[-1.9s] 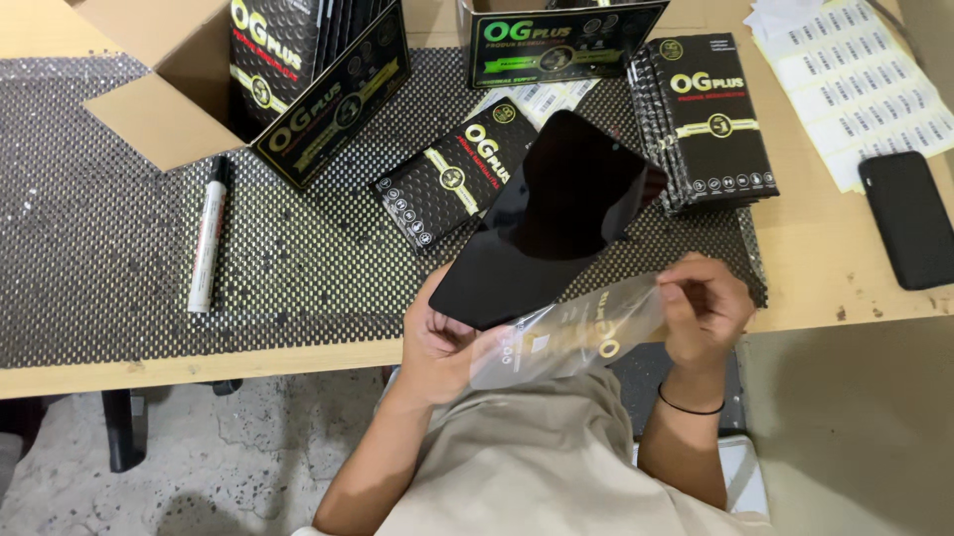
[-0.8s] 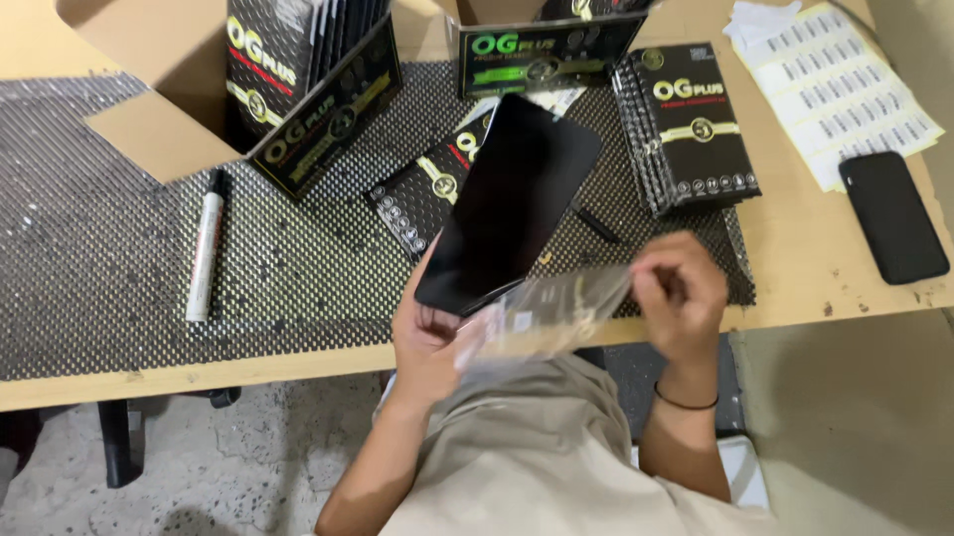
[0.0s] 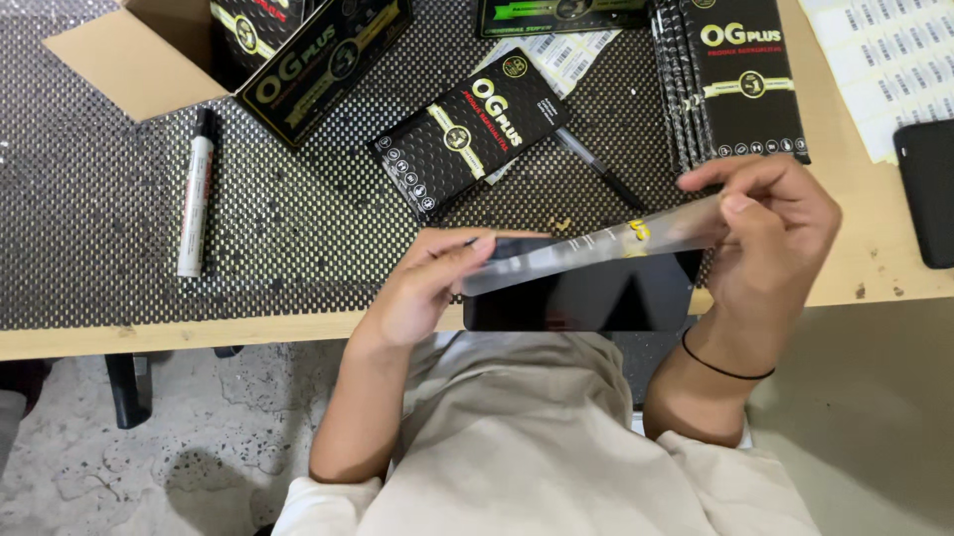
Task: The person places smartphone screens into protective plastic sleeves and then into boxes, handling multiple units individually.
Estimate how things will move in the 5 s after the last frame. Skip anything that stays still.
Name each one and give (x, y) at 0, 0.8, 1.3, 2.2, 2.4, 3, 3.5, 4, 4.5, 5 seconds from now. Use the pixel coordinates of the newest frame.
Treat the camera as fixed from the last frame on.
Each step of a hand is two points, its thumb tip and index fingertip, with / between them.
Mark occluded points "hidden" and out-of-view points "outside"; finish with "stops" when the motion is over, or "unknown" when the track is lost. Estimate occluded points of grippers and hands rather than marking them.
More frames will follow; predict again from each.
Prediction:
black smartphone screen: (578, 290) (542, 270) (563, 228) (536, 198) (539, 210) (573, 227) (554, 258) (535, 280) (527, 276) (503, 244)
clear printed protective film: (589, 250) (543, 266) (583, 236) (536, 198) (539, 210) (573, 227) (554, 258) (535, 280) (527, 276) (503, 244)
left hand: (493, 246)/(538, 237) (436, 238)/(476, 231) (477, 250)/(510, 246) (459, 251)/(485, 220) (464, 258)/(489, 229) (505, 297)/(521, 251) (499, 279)/(508, 304) (501, 277)/(491, 320) (481, 259)/(476, 321) (486, 251)/(477, 299)
right hand: (731, 200)/(720, 204) (687, 239)/(685, 244) (746, 198)/(728, 207) (558, 228)/(537, 212) (609, 184)/(596, 166) (597, 239)/(607, 185) (564, 262)/(569, 222) (541, 279)/(543, 245) (543, 278)/(538, 241) (533, 273)/(538, 289)

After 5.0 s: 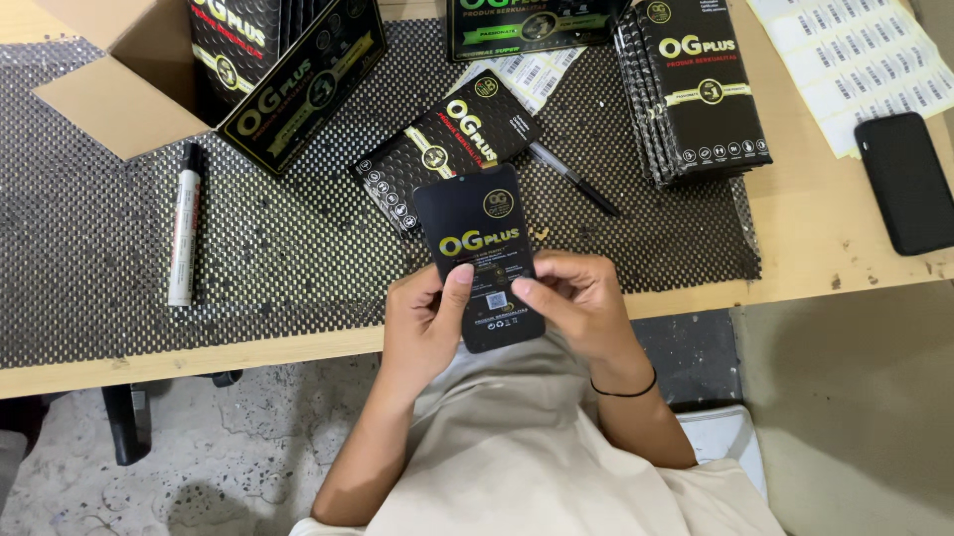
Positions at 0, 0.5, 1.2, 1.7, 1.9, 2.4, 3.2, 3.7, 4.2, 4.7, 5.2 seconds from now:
black smartphone screen: (480, 259) (452, 246) (482, 268) outside outside (627, 7) hidden hidden hidden hidden hidden
clear printed protective film: (480, 259) (452, 246) (482, 268) outside outside (627, 7) hidden hidden hidden hidden hidden
black OG Plus bubble sleeve: (443, 146) (443, 146) (443, 146) (481, 120) (463, 140) (477, 111) (536, 28) outside outside stops
black OG Plus bubble sleeve: (705, 85) (705, 85) (705, 85) (705, 85) (705, 85) (705, 85) (705, 85) (705, 85) (716, 81) (629, 52) (492, 115)
left hand: (464, 267)/(459, 314) (434, 263)/(442, 308) (455, 263)/(463, 316) (541, 128)/(471, 42) (529, 175)/(460, 95) (559, 154)/(467, 26) (568, 181)/(487, 31) (524, 129)/(485, 46) (537, 138)/(505, 67) (566, 180)/(513, 54) (505, 180)/(493, 39)
right hand: (511, 286)/(517, 301) (501, 305)/(496, 276) (539, 277)/(519, 206) outside outside (691, 6)/outside (593, 47)/outside outside (685, 12)/(753, 52) outside (563, 74)/(557, 68)

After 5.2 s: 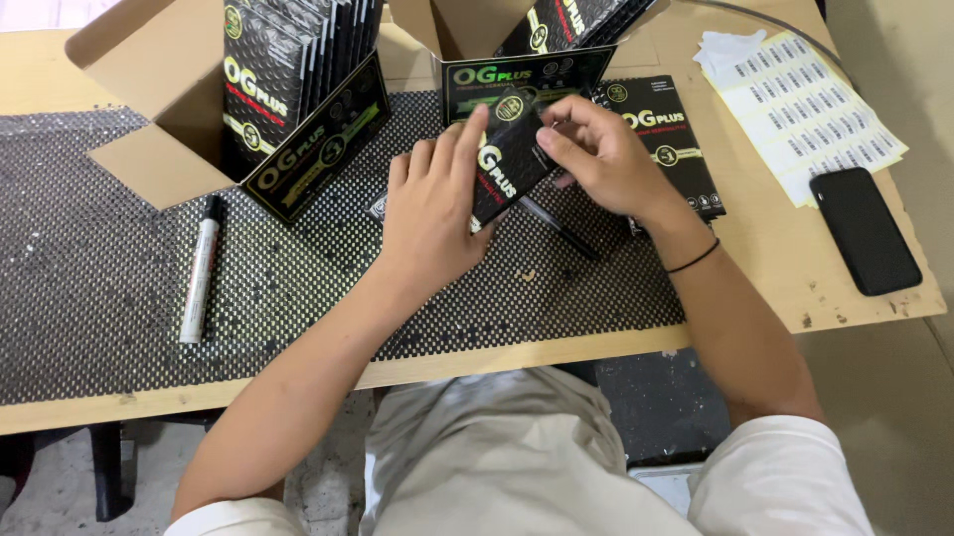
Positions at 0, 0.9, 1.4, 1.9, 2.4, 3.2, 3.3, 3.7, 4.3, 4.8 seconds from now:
black smartphone screen: hidden (647, 89) (543, 180) (545, 247) (521, 258) (498, 265) (498, 261) (495, 250) (586, 200) (575, 202)
black OG Plus bubble sleeve: (477, 171) (444, 193) (430, 205) stops
left hand: (493, 227)/(479, 110) (496, 241)/(485, 150) (487, 250)/(479, 251) (537, 382)/(532, 370) (499, 391)/(490, 430) (499, 391)/(509, 400) (509, 392)/(511, 384) (510, 384)/(504, 363) (502, 414)/(524, 386) (534, 453)/(536, 434)
right hand: (540, 138)/(536, 132) (743, 11)/(724, 78) (547, 251)/(532, 266) (558, 305)/(551, 320) (547, 311)/(546, 331) (525, 315)/(541, 347) (523, 319)/(519, 336) (515, 305)/(512, 326) (601, 236)/(610, 268) (597, 231)/(606, 266)

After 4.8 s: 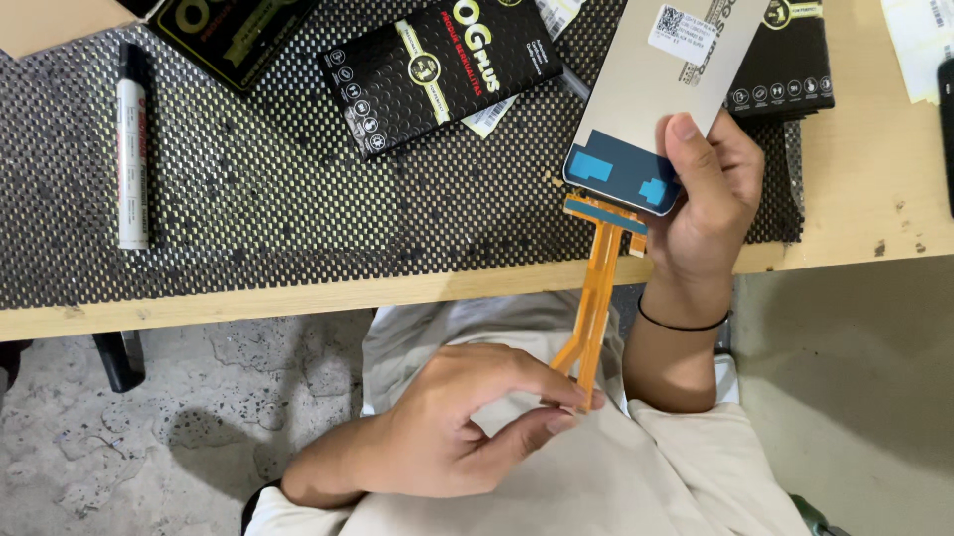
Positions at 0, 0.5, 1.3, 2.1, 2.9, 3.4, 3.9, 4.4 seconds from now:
black smartphone screen: (666, 71) (664, 74) (671, 67) (619, 129) (560, 227) (484, 269) (508, 228) (511, 196)
left hand: (573, 419)/(579, 397) (585, 417)/(598, 407) (573, 403)/(578, 401) (524, 535)/(511, 476) (517, 342)/(550, 386) (547, 367)/(526, 340) (445, 322)/(467, 284) (439, 282)/(433, 253)
right hand: (678, 120)/(677, 170) (677, 124)/(670, 164) (682, 121)/(673, 156) (623, 210)/(605, 225) (592, 316)/(601, 348) (540, 269)/(567, 320) (570, 272)/(526, 271) (642, 162)/(654, 132)

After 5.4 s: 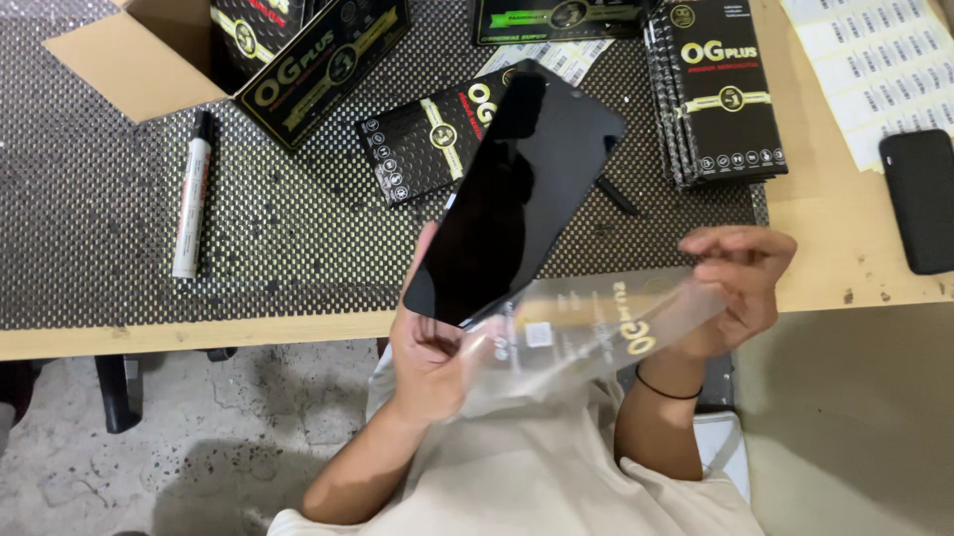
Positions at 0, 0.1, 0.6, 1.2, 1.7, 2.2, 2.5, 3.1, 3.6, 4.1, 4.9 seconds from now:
black smartphone screen: (514, 198) (529, 207) (536, 270) (507, 250) (483, 226) (561, 275) (568, 278) (543, 305) (558, 278) (545, 232) (537, 216)
clear printed protective film: (589, 331) (604, 337) (585, 385) (562, 366) (546, 337) (577, 244) (575, 234) (548, 285) (562, 288) (545, 232) (537, 216)
left hand: (497, 324)/(422, 232) (508, 337)/(438, 239) (488, 374)/(454, 285) (471, 355)/(426, 270) (468, 333)/(394, 244) (503, 302)/(516, 230) (472, 254)/(515, 224) (433, 246)/(485, 228) (464, 282)/(502, 253) (457, 274)/(487, 238) (453, 271)/(490, 236)
right hand: (713, 287)/(697, 268) (718, 296)/(701, 267) (700, 427)/(707, 331) (690, 340)/(687, 313) (672, 269)/(662, 260) (669, 130)/(650, 142) (700, 145)/(682, 165) (714, 261)/(715, 277) (715, 244)/(704, 255) (769, 202)/(758, 212) (533, 272)/(519, 243)

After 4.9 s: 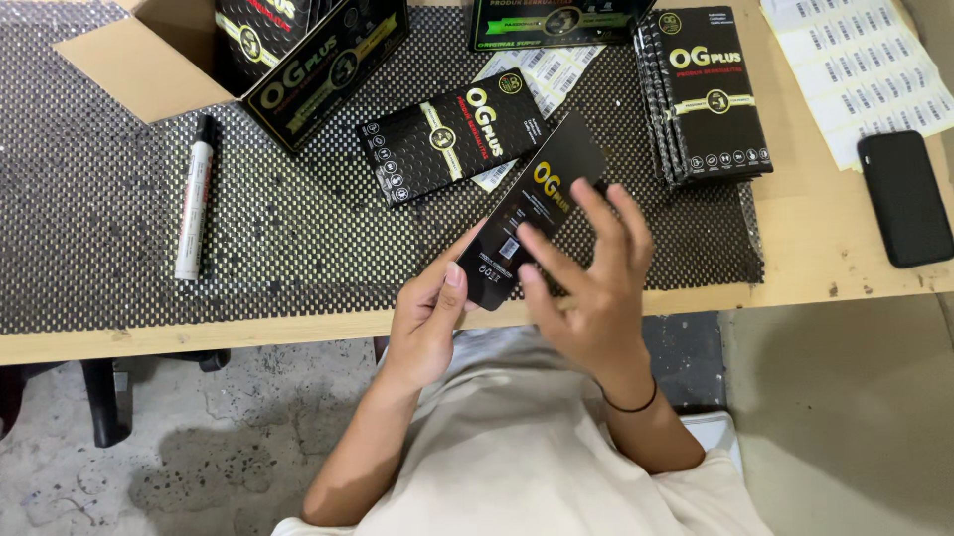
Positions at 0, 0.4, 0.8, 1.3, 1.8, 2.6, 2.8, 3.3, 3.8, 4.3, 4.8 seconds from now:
black smartphone screen: (534, 211) (541, 226) (568, 179) outside outside hidden hidden hidden hidden hidden hidden
clear printed protective film: (534, 211) (541, 226) (568, 179) outside outside hidden hidden hidden hidden hidden hidden
black OG Plus bubble sleeve: (452, 136) (452, 136) (452, 136) (464, 122) (496, 92) outside outside outside stops
black OG Plus bubble sleeve: (711, 92) (711, 92) (711, 92) (711, 92) (711, 92) (711, 92) (711, 92) (711, 92) (811, 33) (544, 95) (497, 122)
left hand: (453, 266)/(488, 232) (456, 268)/(491, 234) (454, 245)/(485, 200) (539, 129)/(481, 10) (535, 141)/(484, 12) (505, 83)/outside (493, 81)/outside (497, 88)/(475, 33) (527, 118)/(509, 65) (554, 162)/(493, 25) (499, 183)/(551, 75)
right hand: (530, 267)/(516, 238) (607, 204)/(607, 174) (644, 169)/(654, 93) outside outside outside outside outside outside (591, 83)/(572, 71) (563, 130)/(550, 127)

